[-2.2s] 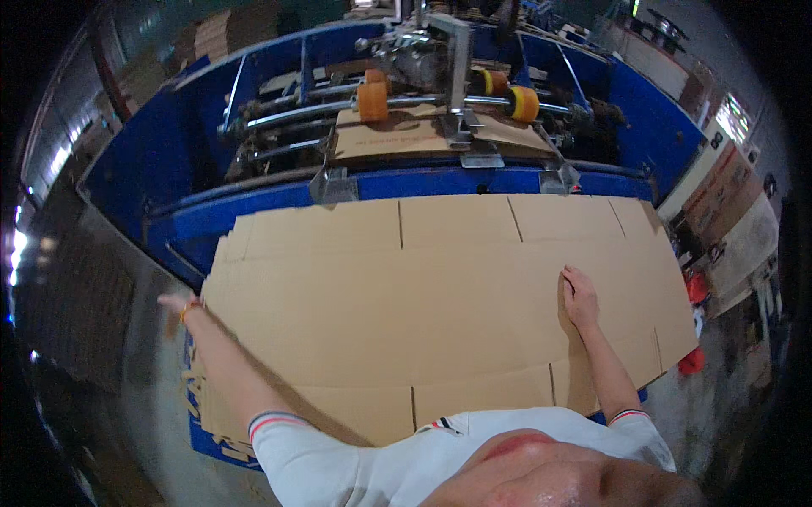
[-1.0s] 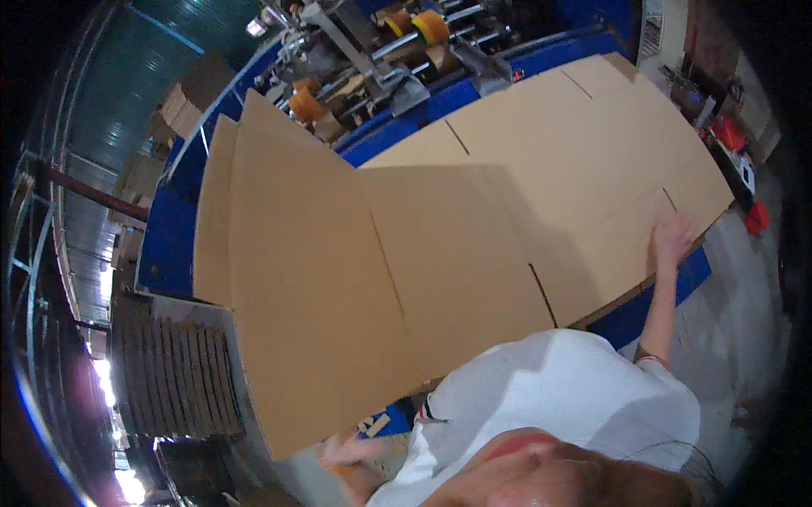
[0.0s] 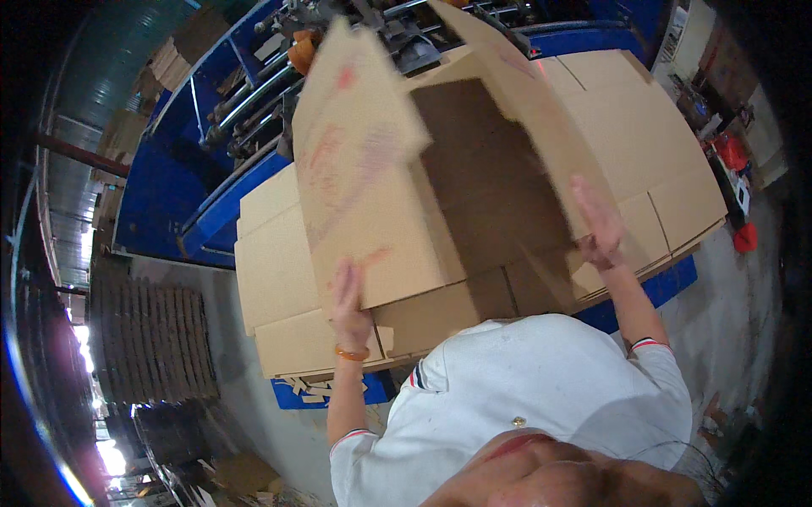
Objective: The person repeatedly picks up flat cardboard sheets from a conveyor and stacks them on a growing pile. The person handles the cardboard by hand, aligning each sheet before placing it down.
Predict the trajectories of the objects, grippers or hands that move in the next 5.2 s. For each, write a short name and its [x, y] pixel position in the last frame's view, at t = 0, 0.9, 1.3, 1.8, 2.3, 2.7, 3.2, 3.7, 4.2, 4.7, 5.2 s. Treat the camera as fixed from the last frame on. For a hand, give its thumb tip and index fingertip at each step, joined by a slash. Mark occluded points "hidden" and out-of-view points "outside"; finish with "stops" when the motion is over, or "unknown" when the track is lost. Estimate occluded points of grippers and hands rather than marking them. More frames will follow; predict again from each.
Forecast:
printed cardboard box blank: [450, 171] [407, 126] [391, 86] [360, 74] [360, 74] [360, 74] hidden hidden hidden hidden hidden
printed cardboard box blank: [469, 298] [469, 298] [469, 298] [402, 239] [386, 244] [438, 229] [446, 216] [442, 188] [441, 195] [458, 227] [465, 220]
left hand: [358, 295]/[355, 266] [368, 206]/[381, 179] [334, 181]/[320, 167] [249, 302]/[241, 316] [196, 336]/[204, 329] [297, 376]/[263, 367] [263, 313]/[253, 311] [391, 299]/[406, 271] [393, 296]/[410, 266] [340, 329]/[330, 315] [393, 199]/[372, 188]
right hand: [575, 221]/[577, 189] [493, 158]/[478, 135] [497, 110]/[499, 86] [523, 122]/[521, 107] [570, 163]/[576, 142] [682, 227]/[685, 229] [687, 252]/[689, 242] [541, 250]/[543, 210] [519, 262]/[514, 232] [541, 297]/[530, 277] [518, 275]/[511, 256]

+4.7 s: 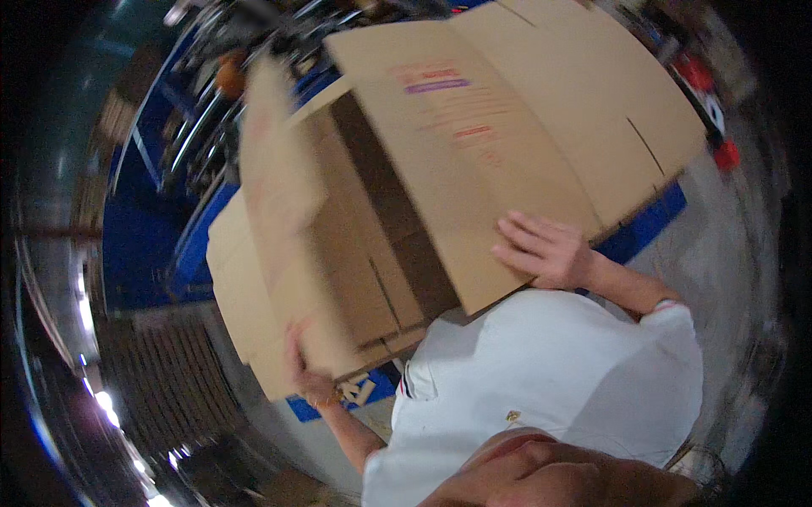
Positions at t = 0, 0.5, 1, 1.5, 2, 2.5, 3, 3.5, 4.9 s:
printed cardboard box blank: [406, 203] [443, 181] [463, 171] [464, 161] [510, 143] [442, 169] [377, 205] [359, 236] [327, 146]
left hand: [310, 343]/[296, 331] [321, 192]/[302, 185] [407, 48]/[403, 49] [387, 122]/[402, 123] [410, 96]/[418, 102] [405, 141]/[382, 138] [243, 373]/[247, 378] [220, 364]/[221, 357] [338, 200]/[342, 178]
right hand: [521, 264]/[500, 243] [487, 243]/[475, 222] [476, 53]/[477, 55] [477, 43]/[482, 56] [518, 81]/[509, 99] [514, 99]/[522, 84] [540, 175]/[536, 137] [593, 192]/[583, 169] [483, 107]/[453, 89]

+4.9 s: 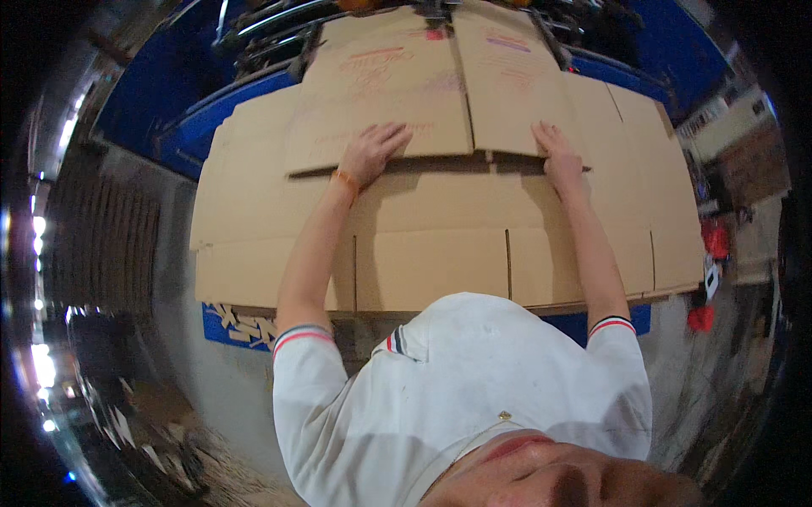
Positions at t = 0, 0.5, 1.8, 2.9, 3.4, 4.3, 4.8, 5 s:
printed cardboard box blank: [438, 95] [397, 19] [397, 19] hidden hidden hidden hidden hidden
printed cardboard box blank: [457, 215] [457, 215] [411, 183] [458, 143] [445, 90] [400, 41] stops
left hand: [392, 147]/[410, 132] [280, 162]/[265, 154] [260, 286]/[240, 268] [369, 216]/[398, 195] [376, 142]/[393, 121] [219, 211]/[204, 225] [219, 215]/[204, 229] [226, 218]/[209, 230]
right hand: [553, 156]/[541, 127] [567, 102]/[577, 92] [676, 291]/[673, 293] [507, 242]/[513, 204] [499, 153]/[508, 127] [549, 212]/[552, 195] [551, 206]/[554, 192] [560, 210]/[565, 196]

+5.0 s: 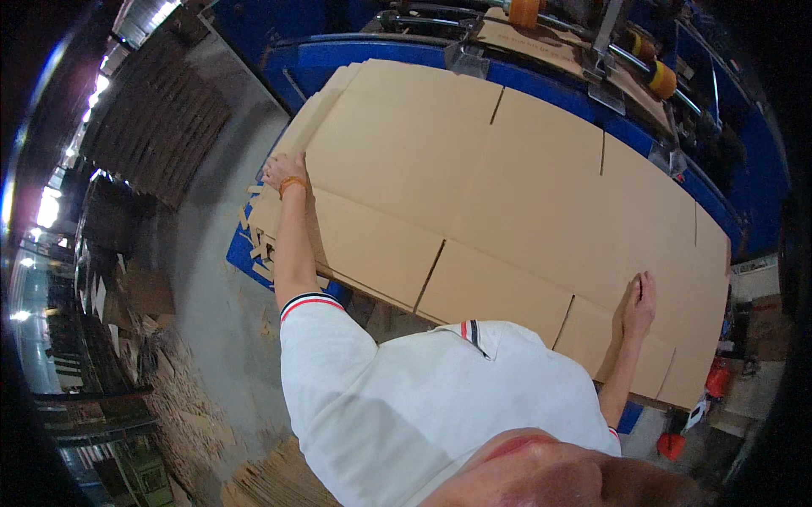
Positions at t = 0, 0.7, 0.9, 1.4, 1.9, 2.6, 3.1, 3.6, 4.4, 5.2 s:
printed cardboard box blank: [514, 215] [515, 210] [509, 209] [523, 215] [540, 199] [535, 225] [560, 261] [527, 223] [530, 247] [533, 245]
left hand: [303, 154]/[277, 159] [251, 231]/[260, 219] [287, 233]/[282, 215] [309, 181]/[303, 171] [445, 258]/[483, 247] [431, 262]/[468, 252] [263, 209]/[217, 200] [629, 176]/[622, 178] [620, 190]/[619, 200] [558, 200]/[551, 183]
right hand: [638, 285]/[645, 274] [655, 375]/[662, 384] [661, 395]/[660, 400] [661, 410]/[665, 404] [590, 330]/[617, 302] [553, 349]/[578, 315] [594, 309]/[608, 282] [657, 196]/[653, 207] [642, 252]/[624, 263] [654, 273]/[672, 268]

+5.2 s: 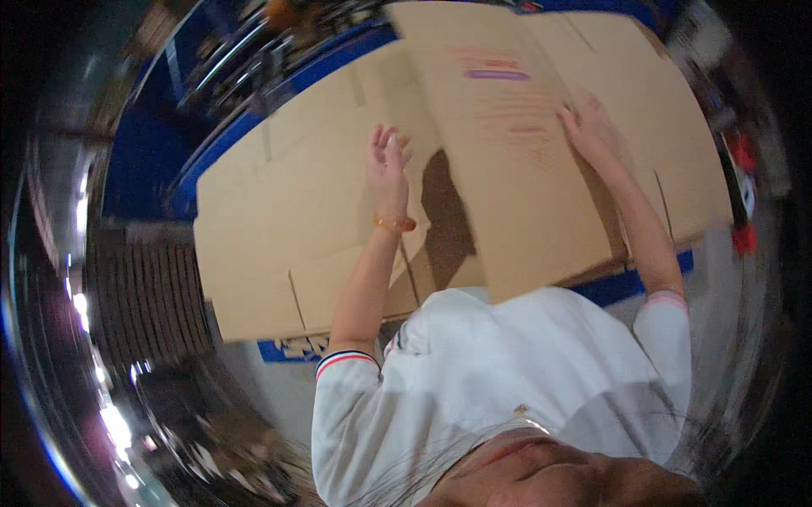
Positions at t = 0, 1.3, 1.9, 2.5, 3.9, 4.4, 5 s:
printed cardboard box blank: [438, 177] [418, 174] [432, 158] [421, 114] [381, 12] [381, 12] hidden
printed cardboard box blank: [647, 127] [647, 127] [647, 127] [647, 127] [429, 190] [522, 207] [479, 209]
left hand: [393, 140]/[386, 127] [275, 310]/[279, 306] [394, 268]/[413, 245] [373, 217]/[391, 193] [220, 285]/[226, 297] [241, 302]/[237, 284] [213, 302]/[199, 294]
right hand: [560, 107]/[579, 86] [636, 208]/[644, 190] [559, 221]/[539, 193] [542, 177]/[521, 149] [582, 172]/[582, 157] [610, 224]/[620, 209] [677, 257]/[671, 254]

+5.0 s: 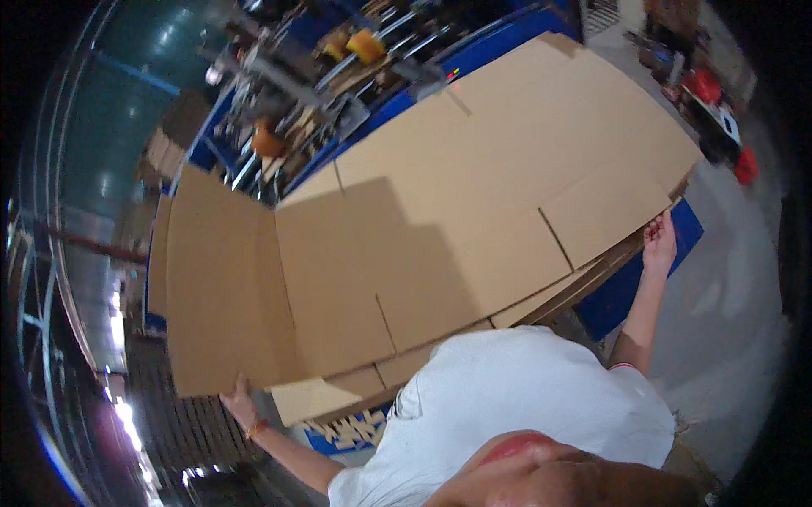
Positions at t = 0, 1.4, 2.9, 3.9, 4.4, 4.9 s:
printed cardboard box blank: [425, 241] [363, 255] [399, 233] [380, 219] [365, 181] [333, 137]
left hand: [242, 379]/[229, 374] [383, 333]/[390, 305] [289, 274]/[297, 291] [397, 331]/[374, 305] [358, 252]/[336, 232] [326, 293]/[302, 287]
right hand: [668, 212]/[662, 213] [488, 298]/[465, 264] [487, 114]/[506, 121] [497, 269]/[483, 225] [444, 187]/[435, 152] [451, 147]/[444, 126]

